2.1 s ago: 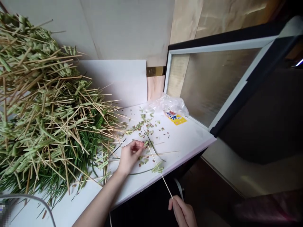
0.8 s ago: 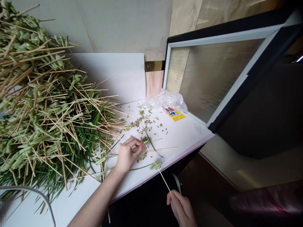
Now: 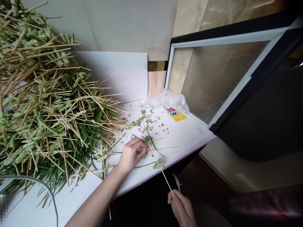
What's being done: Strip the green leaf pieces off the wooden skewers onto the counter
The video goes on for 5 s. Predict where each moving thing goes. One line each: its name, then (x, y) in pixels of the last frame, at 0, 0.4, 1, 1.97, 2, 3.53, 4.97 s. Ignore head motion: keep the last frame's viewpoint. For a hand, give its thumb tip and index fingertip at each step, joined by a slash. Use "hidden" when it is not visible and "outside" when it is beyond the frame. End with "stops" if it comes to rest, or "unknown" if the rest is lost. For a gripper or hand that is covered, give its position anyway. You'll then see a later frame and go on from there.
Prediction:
short green pod piece: (146, 143) (148, 140) (148, 140) (150, 139) (150, 139) (156, 156) hidden
left hand: (146, 146)/(146, 150) (147, 144)/(147, 143) (147, 146)/(150, 146) (148, 144)/(149, 141) (148, 144)/(149, 141) (157, 156)/(152, 156) (146, 115)/(146, 112)
right hand: (173, 191)/(170, 206) (172, 193)/(169, 207) (173, 192)/(166, 197) (172, 189)/(164, 197) (172, 189)/(164, 198) (171, 186)/(166, 199) unknown

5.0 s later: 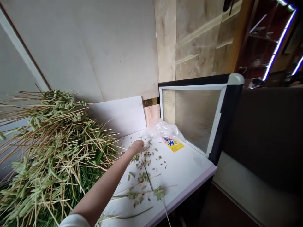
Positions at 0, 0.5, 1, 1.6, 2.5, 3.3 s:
small green pod piece: hidden (141, 178) (139, 179) (140, 179) (141, 179) (153, 197)
left hand: (144, 150)/(144, 147) (141, 181)/(140, 180) (140, 180)/(141, 183) (141, 181)/(142, 182) (141, 181)/(141, 181) (151, 199)/(151, 202)

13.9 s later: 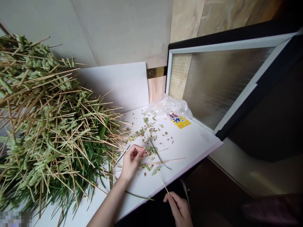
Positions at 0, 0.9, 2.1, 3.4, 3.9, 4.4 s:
wooden skewer with a few green pieces: (159, 173) (159, 173) (158, 175) hidden (172, 165) (171, 162)
small green pod piece: (145, 149) (145, 149) (144, 149) (165, 163) hidden hidden
left hand: (146, 149)/(144, 152) (146, 149)/(145, 154) (145, 148)/(144, 154) (165, 161)/(162, 164) (148, 129)/(145, 127) (150, 129)/(145, 127)

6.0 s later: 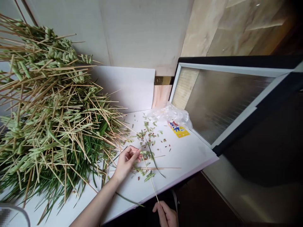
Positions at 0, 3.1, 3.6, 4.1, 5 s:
wooden skewer with a few green pieces: (151, 179) hidden hidden (167, 178) (164, 175)
pale green pod piece: (141, 149) (146, 155) (143, 155) (141, 151) hidden
left hand: (141, 151)/(139, 155) (139, 164)/(144, 158) (142, 156)/(142, 157) (141, 151)/(137, 157) (140, 141)/(140, 136)

